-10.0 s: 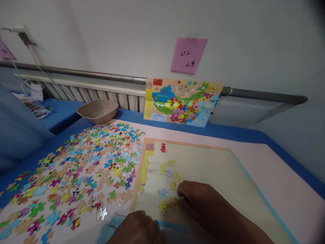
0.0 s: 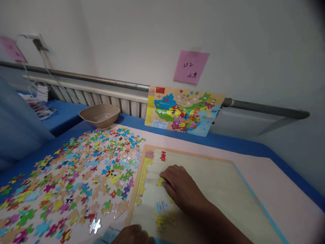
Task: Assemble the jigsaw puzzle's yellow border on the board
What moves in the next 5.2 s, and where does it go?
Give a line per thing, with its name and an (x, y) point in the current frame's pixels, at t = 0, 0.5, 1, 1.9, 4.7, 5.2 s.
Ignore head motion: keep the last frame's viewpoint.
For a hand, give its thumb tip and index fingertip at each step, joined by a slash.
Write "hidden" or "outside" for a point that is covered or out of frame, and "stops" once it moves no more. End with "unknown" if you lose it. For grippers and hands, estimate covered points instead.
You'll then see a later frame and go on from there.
yellow jigsaw piece: (160, 182) (151, 197) (148, 200) (147, 201) (156, 186) (156, 186)
right hand: (165, 183)/(161, 181) (157, 195)/(153, 200) (155, 196)/(153, 203) (154, 203)/(152, 199) (181, 202)/(180, 204) (180, 203)/(178, 203)

